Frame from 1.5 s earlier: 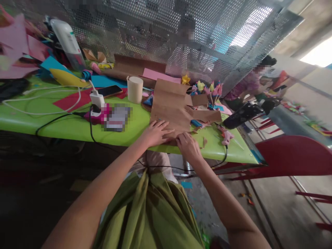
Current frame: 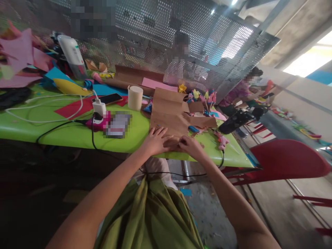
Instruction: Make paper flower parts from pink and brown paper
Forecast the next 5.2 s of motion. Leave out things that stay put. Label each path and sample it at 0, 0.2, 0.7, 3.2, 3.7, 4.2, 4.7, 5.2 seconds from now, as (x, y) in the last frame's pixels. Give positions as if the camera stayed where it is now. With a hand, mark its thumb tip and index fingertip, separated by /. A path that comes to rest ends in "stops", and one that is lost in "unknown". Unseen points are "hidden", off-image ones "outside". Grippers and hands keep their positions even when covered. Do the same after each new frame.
brown paper sheet: (169, 116) (169, 116) (170, 117) (178, 171) (172, 171) (163, 165) (166, 154) (166, 154)
right hand: (180, 144)/(179, 144) (181, 144)/(180, 145) (183, 155)/(182, 155) (214, 161)/(202, 155) (209, 163)/(203, 166) (189, 137)/(184, 132) (186, 123)/(183, 121) (186, 114)/(185, 114)

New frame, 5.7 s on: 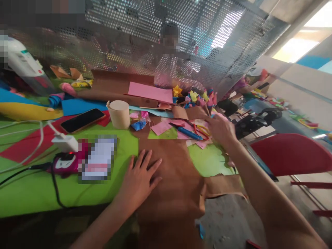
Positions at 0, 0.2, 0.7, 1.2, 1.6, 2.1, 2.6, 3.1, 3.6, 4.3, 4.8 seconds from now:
yellow pencil: (212, 120) (204, 121) (150, 140) (157, 141) (157, 142) (156, 142) (156, 143) (158, 143) (160, 142) (165, 143) (169, 143)
left hand: (159, 176)/(162, 159) (163, 178)/(163, 160) (164, 180)/(162, 160) (159, 182)/(155, 164) stops
right hand: (210, 123)/(202, 117) (202, 123)/(198, 120) (155, 134)/(154, 138) (154, 138)/(155, 141) (151, 142)/(152, 142) (149, 142)/(152, 144) (148, 143)/(151, 145) (151, 142)/(153, 144) (153, 141)/(155, 143) (157, 140)/(158, 143) (161, 140)/(162, 142)

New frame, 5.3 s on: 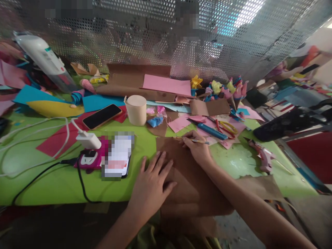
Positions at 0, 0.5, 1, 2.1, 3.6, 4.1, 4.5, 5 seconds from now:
yellow pencil: (191, 140) (196, 140) (204, 141) (215, 142) (229, 149) (232, 153) (233, 155) (236, 159)
left hand: (175, 181)/(174, 161) (174, 180)/(174, 161) (172, 179)/(174, 160) (171, 178)/(173, 159) stops
right hand: (183, 138)/(184, 140) (188, 138)/(190, 140) (196, 138)/(197, 140) (207, 138)/(208, 140) (219, 145)/(221, 147) (221, 149)/(222, 150) (222, 150)/(223, 152) (224, 154)/(225, 156)

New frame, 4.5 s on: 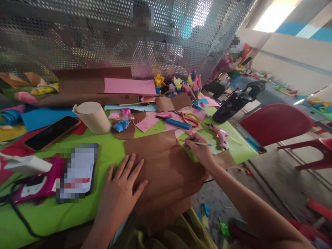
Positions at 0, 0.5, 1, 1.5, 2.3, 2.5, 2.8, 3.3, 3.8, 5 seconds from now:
yellow pencil: (195, 142) (197, 146) (200, 149) (201, 150) (205, 156) (206, 157) (207, 160) (209, 164) (210, 166) (197, 174)
right hand: (186, 141)/(188, 142) (188, 144)/(190, 145) (190, 146)/(191, 149) (191, 148)/(192, 151) (194, 153)/(194, 155) (194, 154)/(195, 156) (196, 157)/(197, 159) (197, 161)/(197, 163) (198, 163)/(197, 166) (186, 172)/(186, 174)

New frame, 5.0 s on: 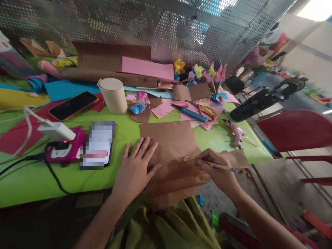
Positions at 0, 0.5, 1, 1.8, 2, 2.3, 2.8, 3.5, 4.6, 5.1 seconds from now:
yellow pencil: (210, 164) (192, 166) (179, 164) (163, 161) (162, 159) (169, 152) (227, 135) (168, 108) stops
left hand: (157, 163)/(158, 144) (157, 164)/(154, 147) (149, 172)/(146, 150) (151, 172)/(146, 150) (151, 172)/(146, 150) (150, 172)/(146, 150) (149, 169)/(146, 148) (153, 131)/(152, 121) (151, 121)/(147, 118) (149, 133)/(144, 127)
right hand: (198, 160)/(198, 163) (183, 162)/(184, 166) (172, 163)/(173, 167) (157, 162)/(158, 165) (156, 160)/(157, 162) (163, 151)/(165, 152) (213, 128)/(210, 126) (181, 106)/(170, 101) (195, 139)/(194, 135) (194, 139)/(194, 136)

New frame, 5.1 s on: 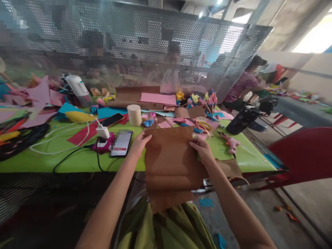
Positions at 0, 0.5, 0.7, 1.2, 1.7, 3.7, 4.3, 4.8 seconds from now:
brown paper sheet: (171, 166) (171, 165) (171, 158) (169, 150) (166, 151) (150, 153) (154, 156) (158, 158)
red and yellow scissors: (203, 127) (203, 127) (203, 127) (203, 127) (203, 127) (208, 120) (212, 166) (210, 180)
left hand: (154, 135)/(152, 132) (150, 134)/(149, 134) (150, 135)/(150, 132) (147, 143)/(147, 139) (148, 145)/(148, 140) (134, 148)/(130, 148) (136, 155)/(133, 152) (138, 156)/(134, 153)
right hand: (189, 143)/(190, 142) (191, 141)/(191, 141) (193, 138)/(193, 137) (190, 141)/(190, 139) (188, 145)/(188, 140) (211, 126)/(208, 116) (212, 166)/(201, 156) (209, 181)/(198, 170)

